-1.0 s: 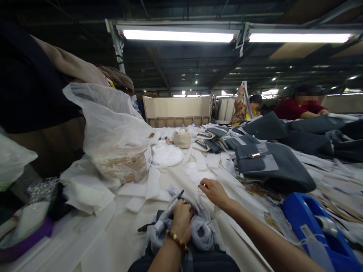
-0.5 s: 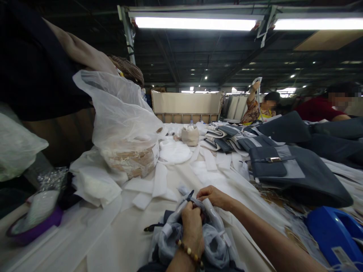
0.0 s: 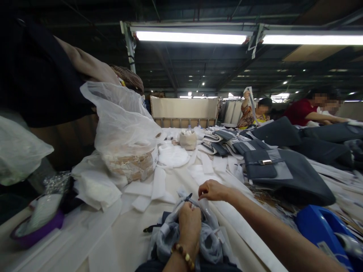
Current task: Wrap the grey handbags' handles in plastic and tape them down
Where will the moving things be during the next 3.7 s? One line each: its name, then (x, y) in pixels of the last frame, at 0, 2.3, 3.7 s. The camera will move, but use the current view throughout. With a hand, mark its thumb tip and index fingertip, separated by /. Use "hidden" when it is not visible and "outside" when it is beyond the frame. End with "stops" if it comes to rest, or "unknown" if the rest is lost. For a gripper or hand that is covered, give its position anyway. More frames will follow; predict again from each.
grey handbag with taped, wrapped handles: (187, 261) outside outside
left hand: (199, 211)/(199, 208) (193, 234)/(197, 217) outside/(196, 251)
right hand: (197, 198)/(200, 197) (195, 209)/(193, 209) unknown

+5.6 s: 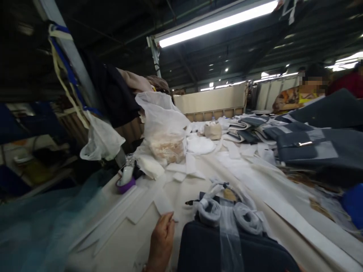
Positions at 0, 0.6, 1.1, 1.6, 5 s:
grey handbag with taped, wrapped handles: (233, 246) hidden hidden (249, 240) (241, 249)
white foam strip: (163, 204) (170, 209) (242, 220) outside (270, 249)
left hand: (174, 223)/(178, 214) (164, 211)/(173, 207) (204, 266)/(219, 260) unknown

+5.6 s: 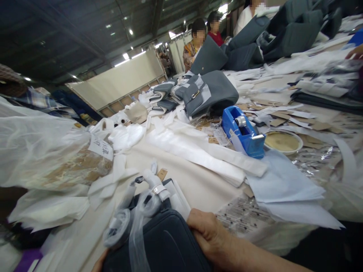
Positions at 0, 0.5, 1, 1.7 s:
grey handbag with taped, wrapped handles: (153, 242) (151, 242) (169, 231) (139, 216)
right hand: (191, 230)/(188, 241) (184, 218)/(179, 196) (184, 197)/(184, 184) (84, 270)/(70, 271)

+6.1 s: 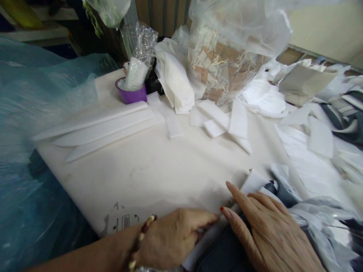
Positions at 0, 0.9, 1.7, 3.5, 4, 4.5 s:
grey handbag with taped, wrapped handles: (278, 246) (279, 230) outside hidden hidden outside
long white foam strip: (233, 208) (239, 196) (259, 187) hidden hidden hidden
left hand: (212, 236)/(226, 232) (219, 236)/(219, 248) (247, 236)/(254, 240) unknown

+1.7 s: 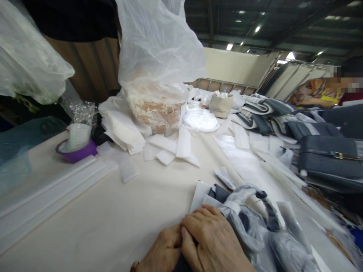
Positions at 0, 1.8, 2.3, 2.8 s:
grey handbag with taped, wrapped handles: (250, 246) hidden hidden (334, 123)

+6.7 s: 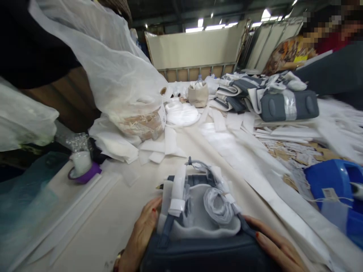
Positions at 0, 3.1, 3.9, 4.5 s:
grey handbag with buckle flap: (199, 238) (214, 264) outside outside
left hand: (155, 208)/(165, 201) (175, 268)/(164, 229) (187, 218)/(181, 216) (183, 227)/(187, 224)

